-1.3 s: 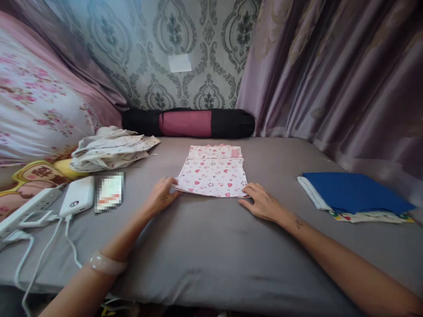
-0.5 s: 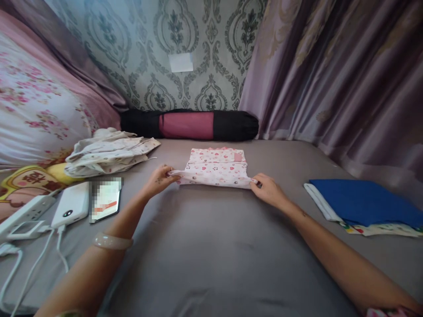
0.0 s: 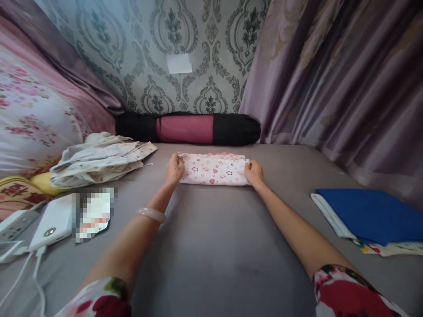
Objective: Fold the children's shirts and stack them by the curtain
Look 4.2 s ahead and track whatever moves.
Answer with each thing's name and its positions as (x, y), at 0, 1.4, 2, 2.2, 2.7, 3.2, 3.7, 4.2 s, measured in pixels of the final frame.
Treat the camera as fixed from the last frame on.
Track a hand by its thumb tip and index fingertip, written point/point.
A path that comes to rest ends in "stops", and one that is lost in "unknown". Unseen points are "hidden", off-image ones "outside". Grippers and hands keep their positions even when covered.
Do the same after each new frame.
right hand: (248, 164)/(246, 164) (242, 155)/(243, 161) (246, 175)/(248, 168) (248, 176)/(249, 167) (249, 180)/(248, 173) (217, 164)/(215, 158) (211, 164)/(209, 159) (217, 162)/(220, 156)

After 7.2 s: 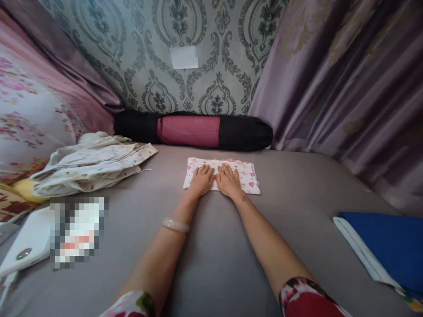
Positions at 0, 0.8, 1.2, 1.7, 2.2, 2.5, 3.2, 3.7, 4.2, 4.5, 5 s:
left hand: (214, 176)/(214, 170) (185, 168)/(187, 163) (183, 168)/(186, 163) (182, 169)/(185, 164) (181, 168)/(183, 163) (178, 168)/(181, 163) (179, 167)/(183, 161) (198, 171)/(201, 169) (197, 172)/(202, 169) (201, 173)/(204, 170) (205, 172)/(208, 170)
right hand: (218, 175)/(219, 167) (207, 169)/(211, 162) (196, 168)/(199, 161) (195, 168)/(198, 162) (189, 167)/(191, 161) (186, 168)/(187, 161) (190, 165)/(190, 159) (201, 170)/(202, 163) (211, 168)/(213, 161) unknown

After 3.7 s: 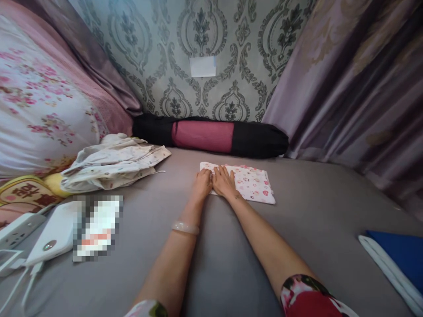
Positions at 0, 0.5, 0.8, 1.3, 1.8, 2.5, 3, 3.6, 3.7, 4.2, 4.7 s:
pink patterned child's shirt: (236, 181) (236, 181) (236, 181) (236, 181) (236, 181) (236, 181) (236, 181) (234, 182) (235, 182) (241, 176) (248, 186)
left hand: (211, 176)/(213, 174) (209, 177)/(214, 174) (213, 178)/(216, 175) (217, 178)/(220, 176) (219, 179)/(221, 176) (222, 175)/(217, 171) (215, 167)/(216, 166) (213, 170)/(213, 167) (213, 168)/(213, 167) (210, 156)/(213, 155) (207, 172)/(209, 169)
right hand: (213, 175)/(214, 168) (224, 174)/(225, 167) unknown

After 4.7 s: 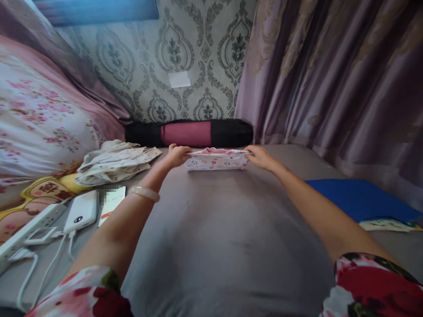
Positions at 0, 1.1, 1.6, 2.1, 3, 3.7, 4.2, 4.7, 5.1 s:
pink patterned child's shirt: (217, 159) (217, 183) stops
left hand: (190, 156)/(192, 155) (187, 194)/(194, 191) (216, 179)/(218, 172) (217, 178)/(216, 172) (199, 177)/(199, 174) (198, 178)/(195, 173) (201, 183)/(199, 179) (198, 184)/(198, 181) (195, 184)/(196, 180)
right hand: (246, 156)/(242, 154) (251, 191)/(243, 194) (219, 178)/(217, 171) (219, 179)/(217, 172) (228, 176)/(231, 172) (231, 175)/(235, 170) (229, 177)/(232, 172) (218, 178)/(222, 172) (217, 178)/(220, 172)

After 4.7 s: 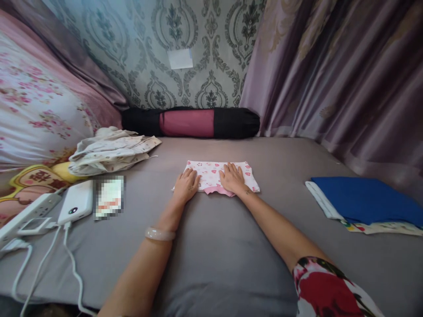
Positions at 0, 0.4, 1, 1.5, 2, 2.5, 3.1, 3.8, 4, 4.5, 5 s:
left hand: (199, 177)/(199, 174) (197, 176)/(197, 173) (188, 175)/(189, 172) (181, 175)/(184, 171) (177, 177)/(180, 170) (177, 177)/(181, 170) (178, 173)/(180, 169) (188, 175)/(191, 170) (189, 175)/(193, 170) (198, 178)/(199, 173) (205, 181)/(203, 172)
right hand: (220, 171)/(224, 165) (220, 171)/(223, 165) (208, 172)/(212, 166) (199, 170)/(203, 166) (191, 169)/(195, 164) (189, 170)/(192, 164) (182, 169)/(186, 163) (191, 172)/(193, 165) (197, 170)/(200, 162) (202, 171)/(205, 165) (213, 172)/(215, 166)

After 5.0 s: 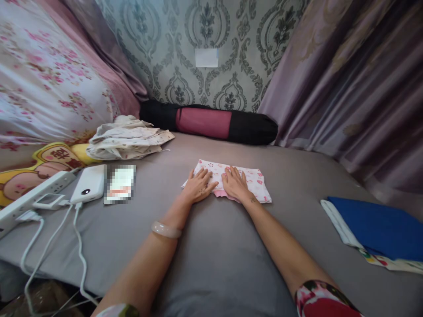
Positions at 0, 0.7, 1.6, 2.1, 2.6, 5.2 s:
pink patterned child's shirt: (228, 180) (228, 180) (228, 180) (228, 180) (233, 181) outside
left hand: (216, 183)/(214, 174) (216, 186)/(213, 174) (216, 185)/(212, 174) (214, 183)/(212, 173) (203, 176)/(201, 169) (348, 197)/(342, 201)
right hand: (224, 175)/(226, 169) (234, 177)/(237, 170) (245, 176)/(250, 172) (250, 176)/(256, 173) (266, 174)/(262, 179) outside

